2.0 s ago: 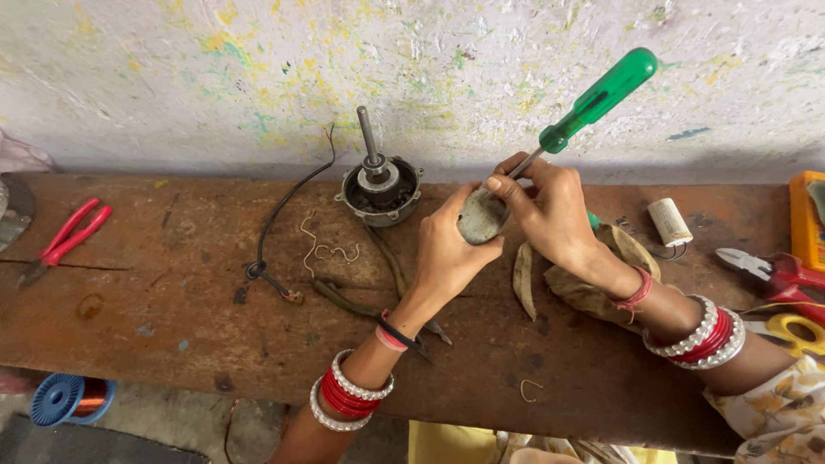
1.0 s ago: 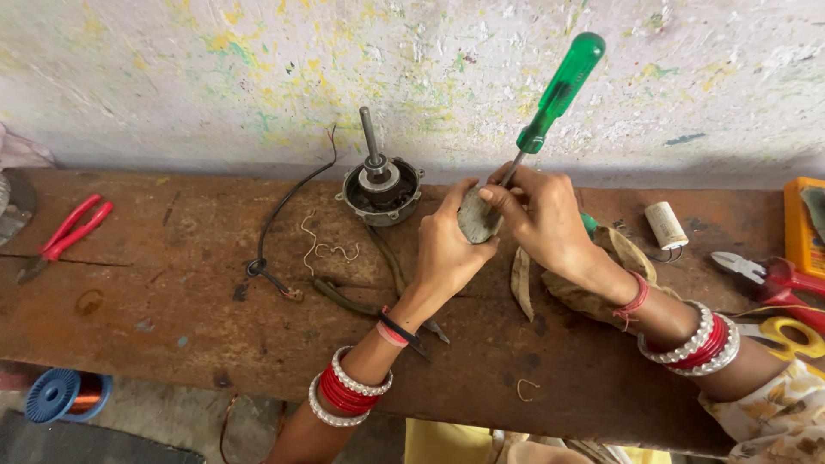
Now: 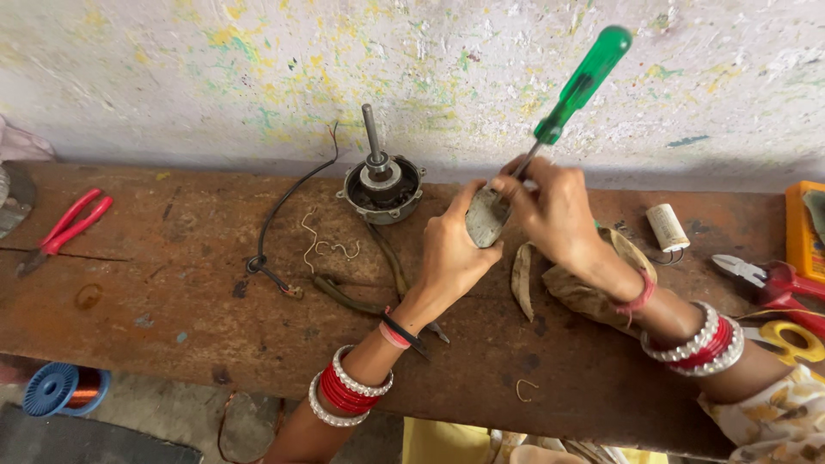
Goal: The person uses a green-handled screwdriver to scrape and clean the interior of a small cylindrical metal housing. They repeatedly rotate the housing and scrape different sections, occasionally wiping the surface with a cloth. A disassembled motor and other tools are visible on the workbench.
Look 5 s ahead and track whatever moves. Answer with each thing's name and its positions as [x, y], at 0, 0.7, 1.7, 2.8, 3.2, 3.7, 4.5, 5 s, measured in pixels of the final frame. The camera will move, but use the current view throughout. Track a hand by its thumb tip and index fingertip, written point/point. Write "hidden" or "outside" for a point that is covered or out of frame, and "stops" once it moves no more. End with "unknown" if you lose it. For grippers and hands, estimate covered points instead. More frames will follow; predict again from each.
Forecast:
green-handled screwdriver: [550, 129] [548, 131] [554, 130] [542, 137] [539, 137] [530, 158] stops
cylindrical metal housing: [485, 218] [482, 216] [483, 217] [477, 215] [476, 216] [471, 216] [468, 212] [466, 210]
right hand: [501, 181]/[507, 179] [497, 186]/[505, 182] [498, 179]/[504, 177] [490, 190]/[495, 187] [488, 193]/[492, 191] [482, 205]/[488, 198] stops

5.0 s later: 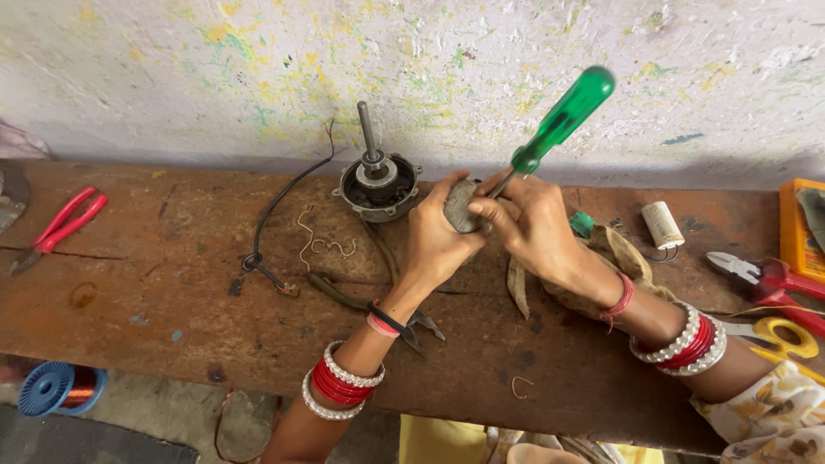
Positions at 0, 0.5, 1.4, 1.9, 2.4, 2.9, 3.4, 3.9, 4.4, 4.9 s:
green-handled screwdriver: [527, 157] [546, 140] [526, 150] [526, 146] [545, 115] [536, 142] [537, 155] [528, 173] [519, 171] [517, 173]
cylindrical metal housing: [463, 206] [471, 207] [470, 212] [469, 213] [478, 212] [464, 225] [470, 223] [471, 231] [471, 230] [475, 224]
left hand: [491, 225]/[470, 172] [490, 226]/[472, 172] [493, 229]/[475, 175] [490, 234]/[475, 178] [501, 235]/[474, 177] [461, 190]/[461, 182] [462, 188]/[464, 199] [460, 190]/[461, 202] [440, 184]/[454, 201] [422, 183]/[408, 152]
right hand: [476, 203]/[482, 196] [487, 185]/[491, 176] [482, 196]/[485, 193] [477, 198]/[479, 193] [511, 174]/[508, 185] [510, 184]/[513, 203] [532, 190]/[520, 212] [530, 202]/[513, 226] [525, 204]/[520, 231] [522, 205]/[528, 235]

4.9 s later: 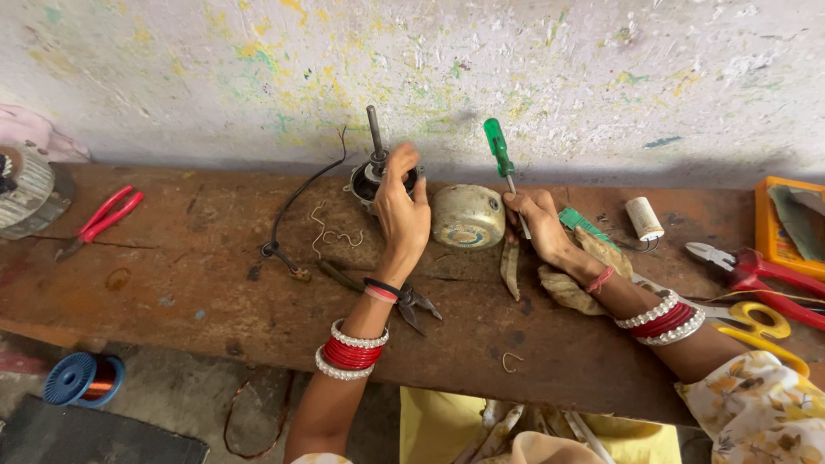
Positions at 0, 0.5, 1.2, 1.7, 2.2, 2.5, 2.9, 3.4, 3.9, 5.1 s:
green-handled screwdriver: [505, 168] [505, 168] [507, 167] [505, 170] [506, 168] [506, 163] [506, 167] [487, 236] [535, 178] [621, 161]
cylindrical metal housing: [467, 217] [467, 217] [467, 217] [467, 217] [467, 217] [467, 217] [467, 217] [467, 217] [467, 217] [505, 211]
left hand: [420, 174]/[408, 146] [429, 173]/[418, 148] [413, 170]/[422, 188] [410, 180]/[386, 148] [443, 317]/[454, 291] [433, 342]/[444, 315] [424, 347]/[436, 318] [422, 346]/[435, 316] [419, 349]/[434, 315] [518, 222]/[502, 177]
right hand: [509, 196]/[516, 223] [511, 195]/[517, 222] [513, 191]/[519, 220] [512, 196]/[518, 224] [512, 194]/[517, 220] [512, 188]/[517, 213] [514, 193]/[519, 218] [495, 268]/[500, 295] [541, 208]/[544, 231] [569, 181]/[552, 198]

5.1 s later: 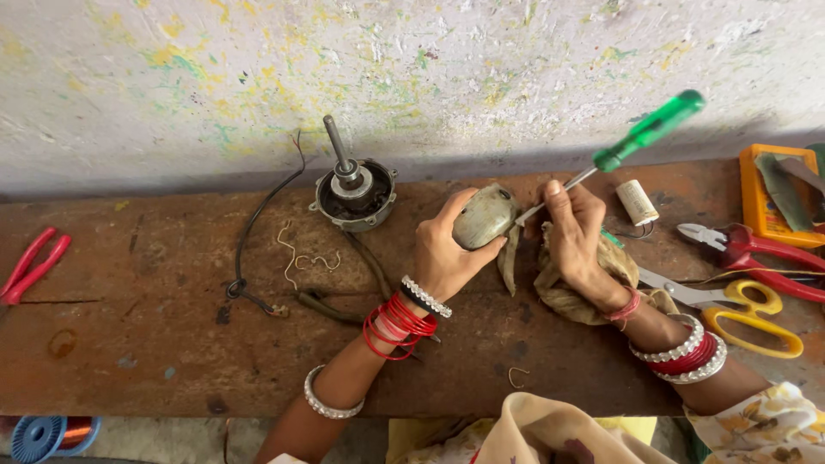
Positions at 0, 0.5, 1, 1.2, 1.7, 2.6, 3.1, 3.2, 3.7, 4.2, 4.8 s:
green-handled screwdriver: [610, 159] [601, 159] [595, 165] [615, 152] [578, 173] [599, 149] [583, 161] [596, 149] [582, 154] [583, 157] [596, 140]
cylindrical metal housing: [485, 217] [487, 221] [486, 222] [495, 228] [489, 228] [497, 233] stops
left hand: [502, 237]/[479, 188] [505, 247]/[486, 200] [502, 250]/[490, 213] [508, 253]/[496, 218] [505, 253]/[495, 219] [504, 264]/[498, 204] [507, 266]/[497, 227] [507, 266]/[497, 228] [508, 267]/[498, 233] stops
right hand: [554, 186]/[536, 202] [544, 188]/[532, 201] [537, 197]/[527, 216] [552, 180]/[539, 196] [524, 196]/[518, 214] [533, 183]/[524, 199] [522, 189]/[515, 201] [528, 185]/[520, 199] [521, 189]/[513, 202] [519, 190]/[513, 202] [535, 176]/[525, 194]

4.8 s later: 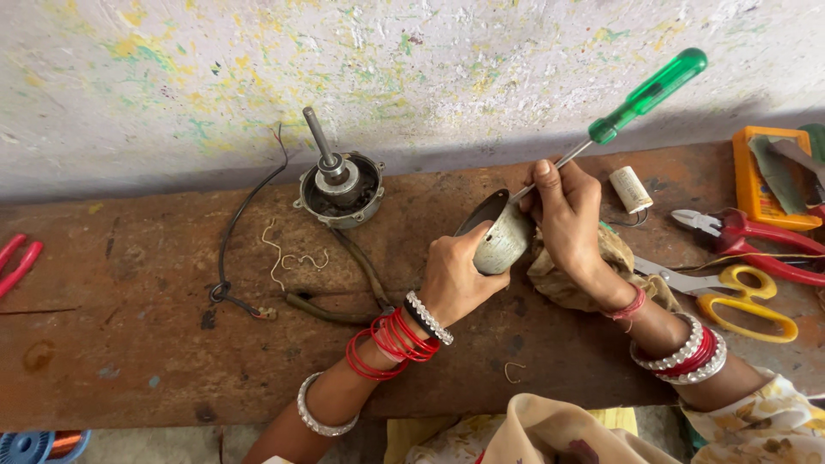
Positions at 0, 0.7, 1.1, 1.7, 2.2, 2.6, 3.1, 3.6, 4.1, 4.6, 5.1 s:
green-handled screwdriver: [605, 129] [596, 133] [586, 158] [587, 168] [631, 138] [581, 151] [596, 146] [579, 167] [593, 158] [567, 179] [588, 155]
left hand: [510, 266]/[501, 235] [509, 265]/[500, 234] [510, 270]/[500, 229] [512, 275]/[501, 219] [512, 262]/[492, 208] [511, 262]/[491, 209] [511, 267]/[503, 220] stops
right hand: [540, 169]/[527, 189] [530, 179]/[521, 196] [518, 190]/[515, 202] [514, 207]/[510, 214] [560, 164]/[543, 179] [522, 191]/[515, 206] [523, 188]/[518, 203] [518, 198]/[513, 210] [518, 197]/[513, 211] [511, 206]/[509, 215] [517, 198]/[512, 211]

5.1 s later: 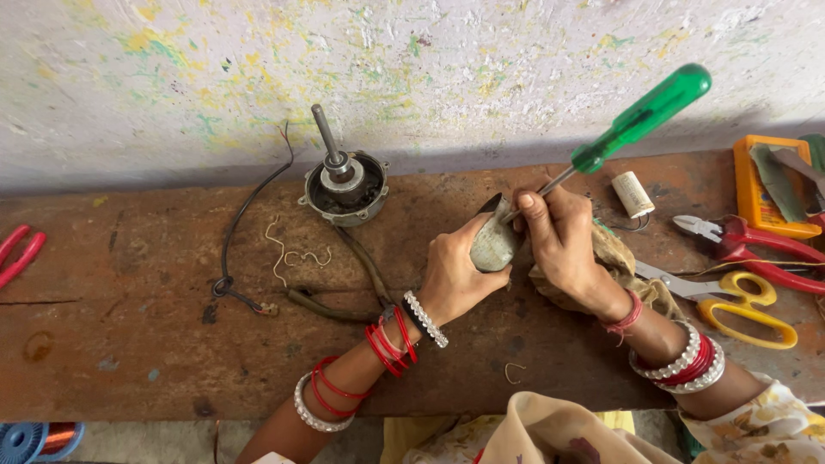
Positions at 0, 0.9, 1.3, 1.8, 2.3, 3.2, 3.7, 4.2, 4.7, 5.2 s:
green-handled screwdriver: [589, 157] [585, 151] [593, 149] [585, 154] [580, 150] [605, 157] [635, 124] [540, 188] [526, 219] [526, 219]
cylindrical metal housing: [495, 236] [498, 240] [498, 238] [496, 238] [495, 238] [489, 232] [486, 224] [491, 242] [485, 237] [477, 245]
left hand: [512, 266]/[503, 220] [514, 269]/[507, 221] [515, 268]/[507, 222] [513, 268]/[507, 225] [512, 268]/[505, 218] [506, 266]/[497, 222] [503, 262]/[495, 205] [480, 235]/[484, 223] [466, 222]/[477, 225] [480, 230]/[483, 233]
right hand: [518, 198]/[514, 211] [525, 186]/[516, 198] [520, 191]/[514, 205] [517, 194]/[512, 208] [522, 191]/[514, 204] [541, 183]/[524, 200] [567, 161]/[549, 182] [578, 184]/[588, 200] [550, 193]/[556, 191] [499, 220]/[492, 214]

